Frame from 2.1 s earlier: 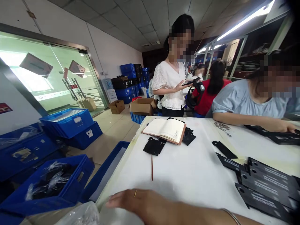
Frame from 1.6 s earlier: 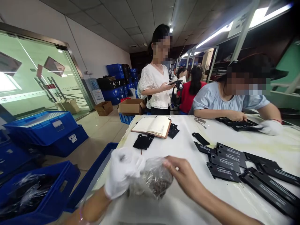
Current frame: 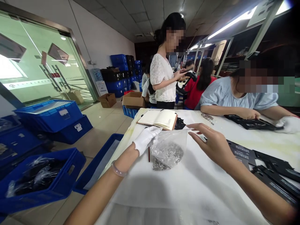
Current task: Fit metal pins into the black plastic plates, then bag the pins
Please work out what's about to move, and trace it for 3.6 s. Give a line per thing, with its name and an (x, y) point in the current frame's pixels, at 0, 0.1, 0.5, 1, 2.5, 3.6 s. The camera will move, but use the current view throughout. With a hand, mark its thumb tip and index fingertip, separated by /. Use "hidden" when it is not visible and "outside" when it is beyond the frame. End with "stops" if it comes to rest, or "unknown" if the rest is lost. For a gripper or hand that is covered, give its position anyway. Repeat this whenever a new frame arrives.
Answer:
clear plastic bag of metal pins: (167, 151) (167, 151) (163, 156) (168, 148) (177, 154) (177, 154)
thin white foam sheet: (173, 175) (173, 175) (173, 175) (173, 175) (191, 166) (196, 170)
right hand: (192, 134)/(188, 128) (193, 140)/(190, 135) (163, 151)/(159, 148) (184, 133)/(184, 136) (212, 219)/(198, 207) (231, 200)/(230, 205)

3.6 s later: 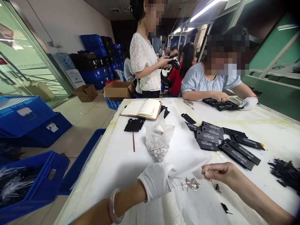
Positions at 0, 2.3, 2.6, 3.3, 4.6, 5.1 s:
clear plastic bag of metal pins: (158, 142) (157, 148) (158, 147) (160, 147) stops
thin white foam sheet: (176, 153) (169, 164) stops
left hand: (179, 177)/(174, 173) (144, 125)/(149, 130) unknown

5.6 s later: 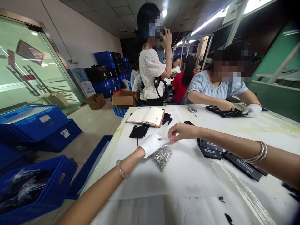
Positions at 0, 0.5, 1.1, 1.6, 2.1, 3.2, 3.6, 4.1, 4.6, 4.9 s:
clear plastic bag of metal pins: (162, 154) (162, 155) (162, 149) (162, 149) (160, 154) (162, 147) stops
thin white foam sheet: (172, 170) (172, 170) (172, 170) (172, 170) (172, 170) (177, 169) (177, 162) (177, 158) stops
left hand: (170, 140)/(167, 145) (168, 141)/(163, 137) (160, 138)/(153, 139) (161, 137)/(157, 135) (155, 133)/(155, 134) (179, 193)/(173, 179) (168, 178)/(170, 180) (166, 171)/(165, 175) (166, 174)/(166, 177) (167, 176)/(166, 178)
right hand: (170, 142)/(170, 141) (172, 140)/(166, 141) (176, 151)/(175, 153) (182, 148)/(182, 150) (164, 137)/(164, 141) (209, 193)/(206, 199) (209, 205)/(199, 196) (198, 199)/(186, 194) (193, 192)/(186, 196) (193, 191)/(192, 200)

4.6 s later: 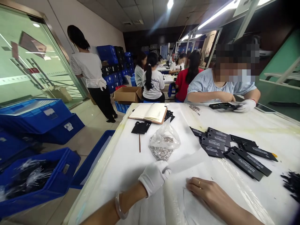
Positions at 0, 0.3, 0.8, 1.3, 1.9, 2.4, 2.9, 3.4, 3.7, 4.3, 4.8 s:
thin white foam sheet: (177, 156) (177, 156) (177, 157) (177, 156) (175, 157) (176, 157) (177, 155) (180, 152) stops
second pinch of metal pins: hidden hidden (193, 186) (190, 145) hidden hidden hidden hidden hidden hidden hidden
third pinch of metal pins: hidden hidden (195, 189) (195, 189) (195, 189) (195, 189) (195, 189) (195, 189) (198, 187) (199, 186) (200, 185)
left hand: (167, 170)/(167, 173) (167, 171)/(167, 173) (167, 171)/(168, 173) (168, 171)/(167, 173) (166, 171)/(165, 174) (167, 171)/(166, 175) (166, 167)/(165, 170) (166, 164)/(164, 169) stops
right hand: (193, 188)/(186, 191) (193, 187)/(191, 195) (194, 183)/(195, 188) (188, 146)/(189, 148) (170, 135)/(166, 140) (169, 135)/(168, 139) (176, 138)/(175, 139) (200, 190)/(183, 185) (203, 196)/(196, 181) (197, 186)/(193, 181) (200, 189)/(195, 189)

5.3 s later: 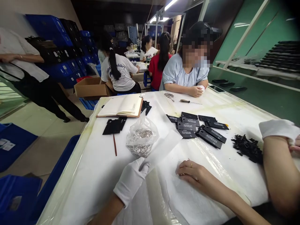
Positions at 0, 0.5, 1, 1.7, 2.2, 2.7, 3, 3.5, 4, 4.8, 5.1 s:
thin white foam sheet: (160, 144) (161, 144) (160, 145) (158, 146) (155, 150) (158, 149) (159, 147) stops
third pinch of metal pins: (180, 174) (180, 172) (181, 172) (181, 161) hidden hidden hidden hidden hidden hidden hidden
left hand: (147, 163)/(146, 168) (147, 163)/(146, 168) (147, 163)/(145, 169) (148, 165)/(146, 171) (146, 167)/(142, 173) (147, 166)/(144, 172) (148, 165)/(145, 172) (148, 164)/(147, 168) stops
right hand: (183, 176)/(176, 176) (186, 175)/(178, 176) (184, 176)/(181, 180) (181, 164)/(182, 162) (144, 132)/(142, 135) (146, 131)/(145, 133) (179, 170)/(175, 173) (190, 158)/(186, 161) (196, 166)/(194, 170) (193, 159)/(191, 163) (192, 165)/(189, 167)

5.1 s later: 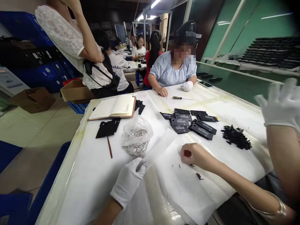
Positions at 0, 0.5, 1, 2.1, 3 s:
right hand: (187, 159)/(184, 160) (183, 167)/(178, 170) (181, 167)/(181, 170) (169, 158)/(168, 163) (140, 130)/(140, 135)

